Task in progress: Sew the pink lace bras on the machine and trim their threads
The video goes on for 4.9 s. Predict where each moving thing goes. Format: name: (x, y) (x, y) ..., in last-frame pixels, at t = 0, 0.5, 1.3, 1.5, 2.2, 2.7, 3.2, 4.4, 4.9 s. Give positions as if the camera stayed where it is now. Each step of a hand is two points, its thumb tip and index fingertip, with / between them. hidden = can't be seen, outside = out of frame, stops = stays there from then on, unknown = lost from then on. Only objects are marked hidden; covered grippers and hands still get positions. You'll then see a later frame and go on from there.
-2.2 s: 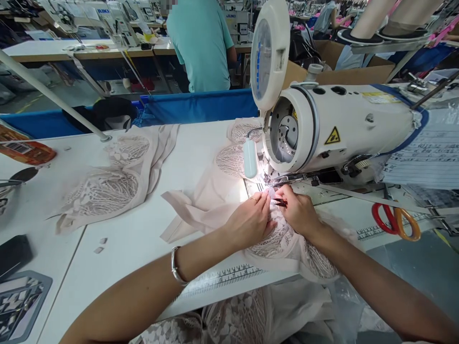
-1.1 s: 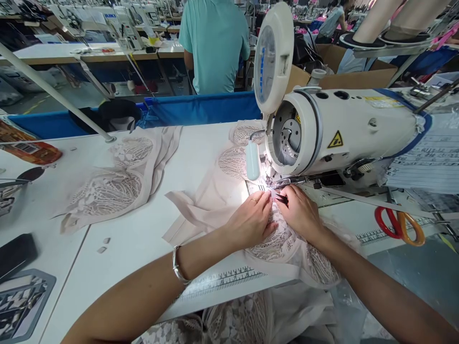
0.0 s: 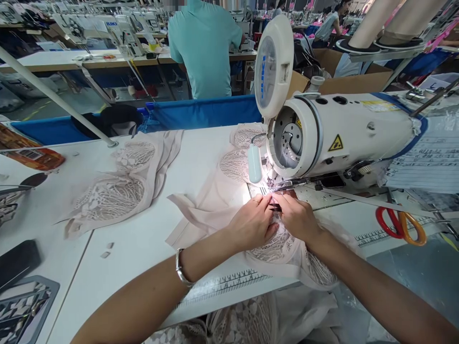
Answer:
pink lace bra: (296, 248) (297, 248) (298, 249) (300, 249) (295, 246) (296, 243) (287, 233) (281, 221) (280, 216)
small black thread snips: (275, 207) (277, 206) (279, 207) (280, 207) (279, 206) (285, 208) (276, 201) (288, 208) (289, 205)
left hand: (278, 224)/(271, 215) (277, 225)/(271, 214) (278, 225)/(274, 208) (278, 225)/(275, 202) (277, 222)/(273, 197) (272, 227)/(280, 215) (270, 214)/(270, 214) (280, 229)/(273, 208) (278, 226)/(272, 206)
right hand: (278, 200)/(271, 196) (278, 199)/(274, 201) (283, 204)/(273, 198) (285, 207)/(271, 196) (285, 207)/(272, 194) (291, 206)/(273, 198) (284, 198)/(275, 200) (290, 207)/(273, 196) (289, 204)/(270, 194)

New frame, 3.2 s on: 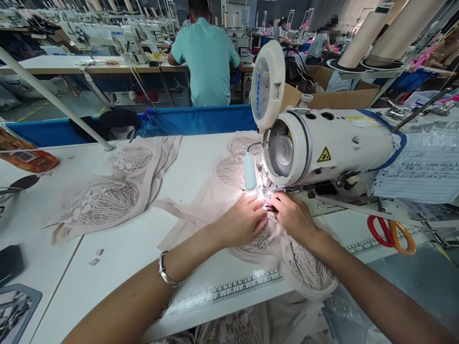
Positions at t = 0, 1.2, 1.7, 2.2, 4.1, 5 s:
pink lace bra: (281, 241) (276, 228) (275, 224) (277, 219) (272, 209) (272, 209)
pink lace bra: (232, 165) (232, 165) (232, 165) (232, 165) (185, 157) (70, 165)
small black thread snips: (271, 208) (283, 215) (284, 212) hidden (259, 249) (230, 212)
left hand: (265, 221)/(265, 220) (274, 236)/(268, 215) (273, 233)/(267, 213) (273, 227)/(270, 210) (159, 129)/(180, 131) unknown
right hand: (279, 205)/(270, 207) (285, 214)/(268, 203) (284, 211)/(266, 201) unknown

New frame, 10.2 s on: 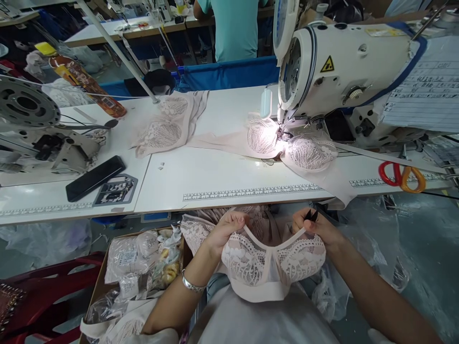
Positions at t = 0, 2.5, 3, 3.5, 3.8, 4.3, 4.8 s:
pink lace bra: (272, 263) hidden outside hidden hidden hidden hidden
small black thread snips: (311, 216) hidden hidden (299, 202) (311, 138) (305, 144) (298, 153)

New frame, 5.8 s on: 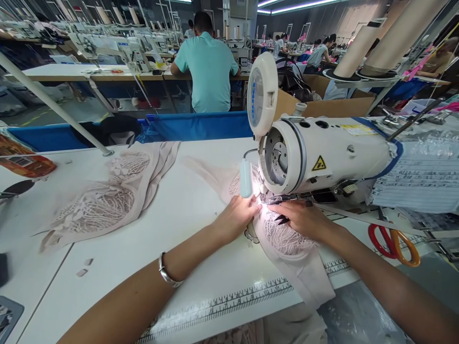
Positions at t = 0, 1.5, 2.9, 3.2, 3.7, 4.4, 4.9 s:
pink lace bra: (267, 216) (265, 213) (254, 216) (256, 220) (256, 217) (255, 210) (253, 204)
small black thread snips: (282, 220) (283, 220) (286, 227) stops
left hand: (255, 209)/(258, 213) (259, 226)/(266, 210) (260, 217)/(264, 216) (254, 216)/(259, 221) (256, 222)/(262, 224) (259, 219)/(260, 219) (257, 216)/(262, 215)
right hand: (289, 215)/(268, 208) (293, 216)/(268, 210) (294, 220)/(267, 217) (289, 216)/(264, 214) (284, 217)/(267, 219) stops

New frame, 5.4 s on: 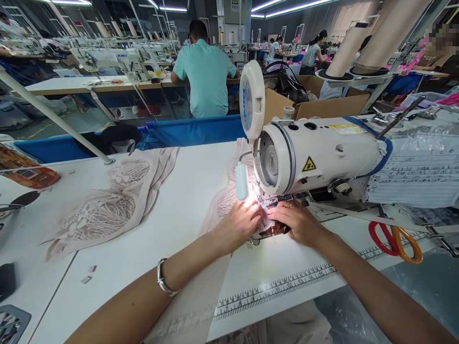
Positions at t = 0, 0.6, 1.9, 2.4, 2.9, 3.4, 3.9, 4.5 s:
pink lace bra: (247, 199) (243, 195) (225, 181) (223, 177) (223, 179) (238, 280) outside hidden
small black thread snips: (285, 228) (286, 227) hidden hidden hidden (263, 277) (295, 323) outside
left hand: (258, 221)/(259, 222) (253, 220)/(265, 217) (245, 200)/(256, 196) (244, 198)/(254, 196) (220, 193)/(222, 185) (223, 290)/(235, 274) outside outside

